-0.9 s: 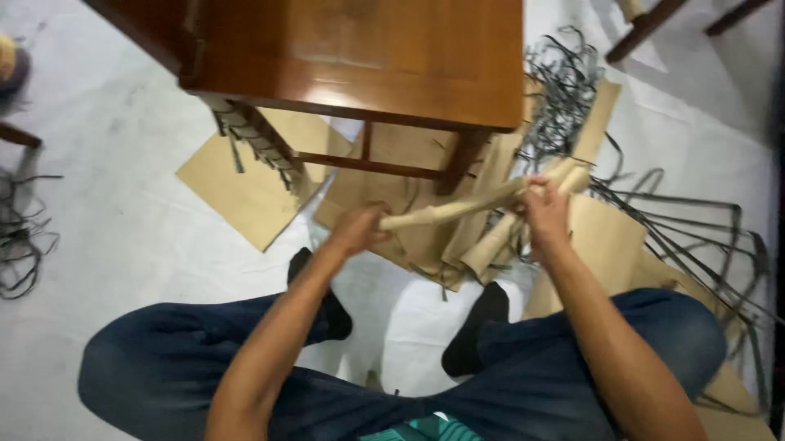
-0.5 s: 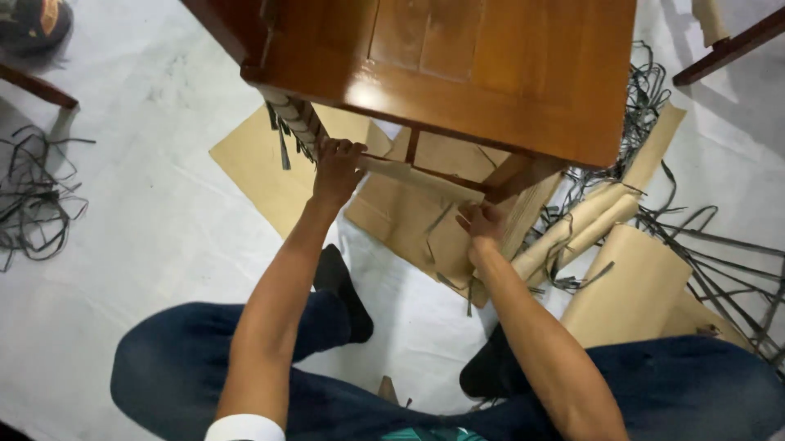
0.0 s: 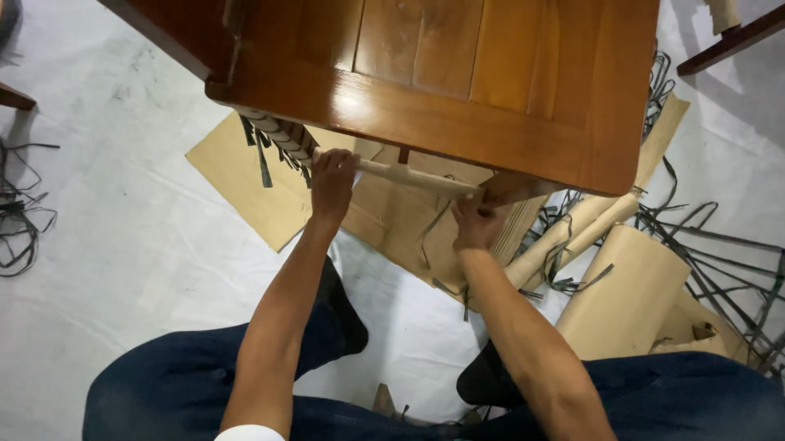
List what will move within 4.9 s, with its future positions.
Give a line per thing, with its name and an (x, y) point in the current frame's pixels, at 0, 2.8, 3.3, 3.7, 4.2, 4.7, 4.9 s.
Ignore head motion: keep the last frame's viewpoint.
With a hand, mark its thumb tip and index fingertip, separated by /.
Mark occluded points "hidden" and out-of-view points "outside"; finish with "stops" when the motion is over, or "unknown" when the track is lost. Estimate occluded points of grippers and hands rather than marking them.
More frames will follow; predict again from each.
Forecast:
short black tie strap: (427, 233) (437, 245) (426, 234) (423, 236) (423, 232) (370, 246) (390, 248)
left hand: (354, 169)/(358, 157) (361, 406)/(375, 403) (371, 430)/(386, 430) unknown
right hand: (474, 192)/(482, 197) (439, 246)/(441, 243) (416, 254)/(417, 256) (415, 252)/(415, 251) (423, 245)/(420, 244) (388, 267)/(388, 270) (399, 249)/(395, 252)

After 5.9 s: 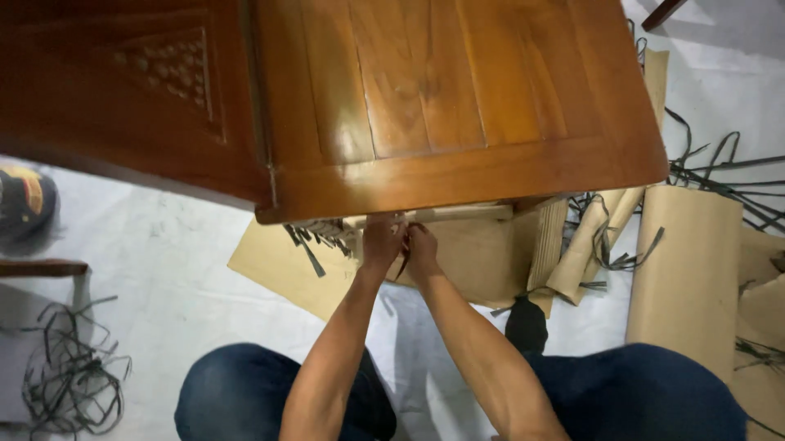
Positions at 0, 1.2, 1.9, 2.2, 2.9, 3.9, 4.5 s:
short black tie strap: (405, 249) (399, 212) (402, 214) (403, 212) (409, 223) stops
left hand: (406, 221)/(401, 215) (400, 211)/(393, 210) (404, 221)/(406, 212) (400, 210)/(398, 212) (401, 216)/(402, 217) (410, 225)/(406, 227) (405, 239)/(404, 239)
right hand: (405, 225)/(405, 222) (409, 208)/(403, 218) (427, 193)/(423, 200) (433, 230)/(430, 233) (408, 230)/(408, 224) (421, 228)/(416, 220) (414, 212)/(411, 212)

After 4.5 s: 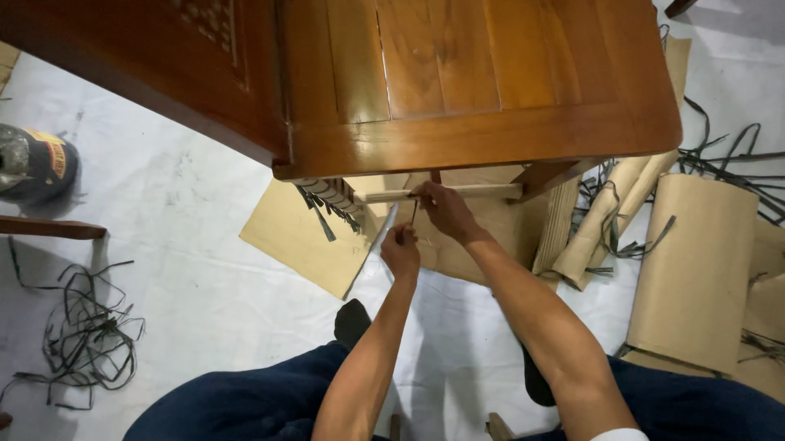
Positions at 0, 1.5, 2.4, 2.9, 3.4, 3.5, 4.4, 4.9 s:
left hand: (410, 227)/(410, 226) (409, 213)/(417, 218) (409, 232)/(408, 237) (405, 229)/(405, 234) (415, 204)/(411, 204) stops
right hand: (421, 198)/(418, 198) (416, 219)/(419, 218) (433, 202)/(434, 193) (416, 222)/(413, 221) (418, 218)/(414, 215) (418, 218)/(414, 214) (421, 208)/(420, 204) (417, 207)/(419, 209)

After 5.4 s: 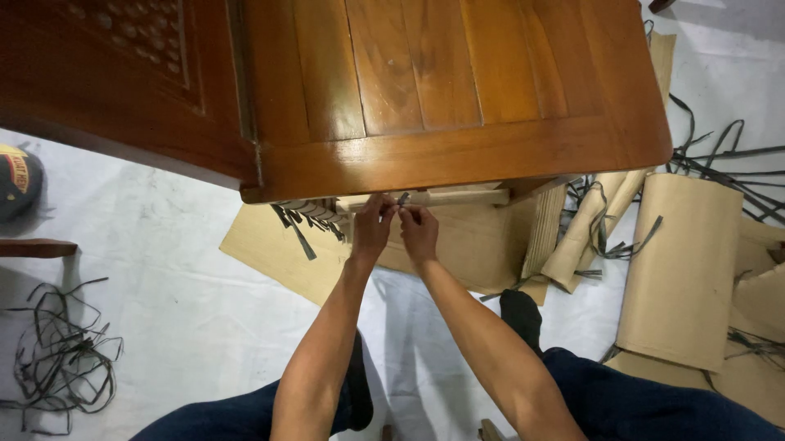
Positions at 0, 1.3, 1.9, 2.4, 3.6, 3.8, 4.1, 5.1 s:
short black tie strap: (401, 202) (399, 199) (406, 220) stops
short black tie strap: hidden hidden hidden hidden (472, 298) (448, 278) (401, 306) (394, 307)
slim rolled cardboard piece: (580, 227) (580, 227) (580, 227) (659, 210) (637, 223) stops
left hand: (398, 207)/(395, 205) (392, 209)/(389, 207) (389, 230)/(384, 209) (425, 318)/(422, 301) (466, 297)/(458, 265) (453, 303)/(444, 285) (385, 287)/(403, 290) outside
right hand: (403, 210)/(402, 210) (411, 211)/(410, 217) (444, 232)/(442, 231) (570, 248)/(578, 236) (497, 273)/(494, 282) (453, 299)/(454, 299) (409, 314)/(407, 312) (400, 287)/(395, 291)

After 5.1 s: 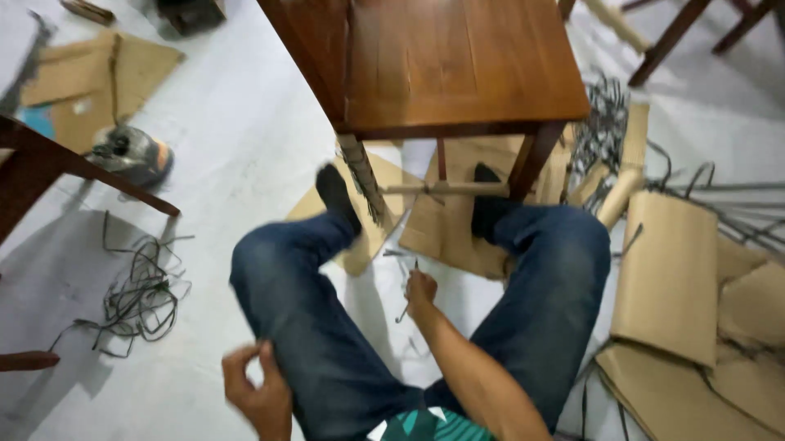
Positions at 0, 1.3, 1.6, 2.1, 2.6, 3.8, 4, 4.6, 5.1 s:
short black tie strap: (410, 292) (406, 257) (408, 233) (408, 214) (408, 217) (403, 225) (402, 222) (397, 226) (394, 233)
left hand: (270, 352)/(261, 353) (407, 219)/(406, 217) (407, 217)/(406, 218) (408, 214)/(407, 211) (405, 215)/(406, 220) (400, 232)/(395, 234) (404, 237)/(401, 240) (399, 233)/(398, 231) (399, 245)/(401, 251)
right hand: (416, 274)/(412, 278) (409, 242)/(409, 238) (410, 239)/(404, 244) (412, 197)/(416, 207) (426, 223)/(421, 235) (402, 240)/(402, 247) (399, 239)/(399, 241) (403, 223)/(403, 223) (404, 219)/(402, 220)

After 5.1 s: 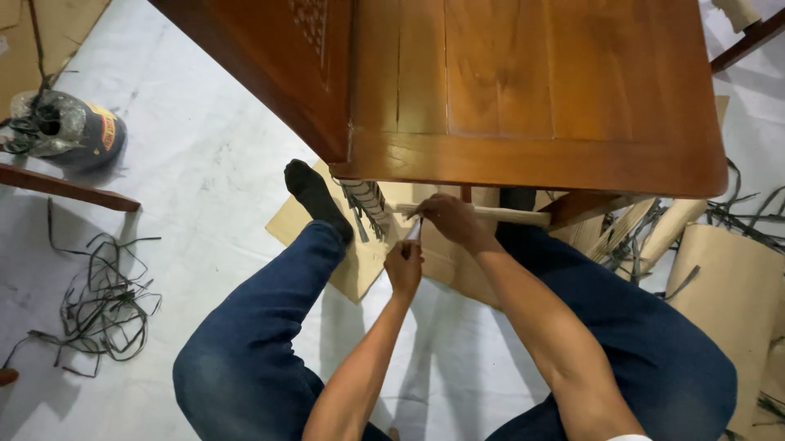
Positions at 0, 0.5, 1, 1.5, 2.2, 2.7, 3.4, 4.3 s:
short black tie strap: (412, 227) (414, 217) (420, 210) (421, 216) (425, 214) (425, 215) (426, 217) (429, 209)
left hand: (417, 242)/(419, 247) (413, 216)/(411, 218) (417, 223)/(422, 215) (417, 222)/(421, 219) (420, 219)/(423, 225) (417, 228)/(416, 235) (415, 230)/(413, 237) (422, 211)/(421, 213)
right hand: (424, 211)/(422, 212) (424, 219)/(425, 220) (424, 215)/(427, 218) (426, 218)/(427, 220) (429, 222)/(429, 218) (438, 201)/(440, 201) (425, 232)/(421, 229) (428, 222)/(427, 218)

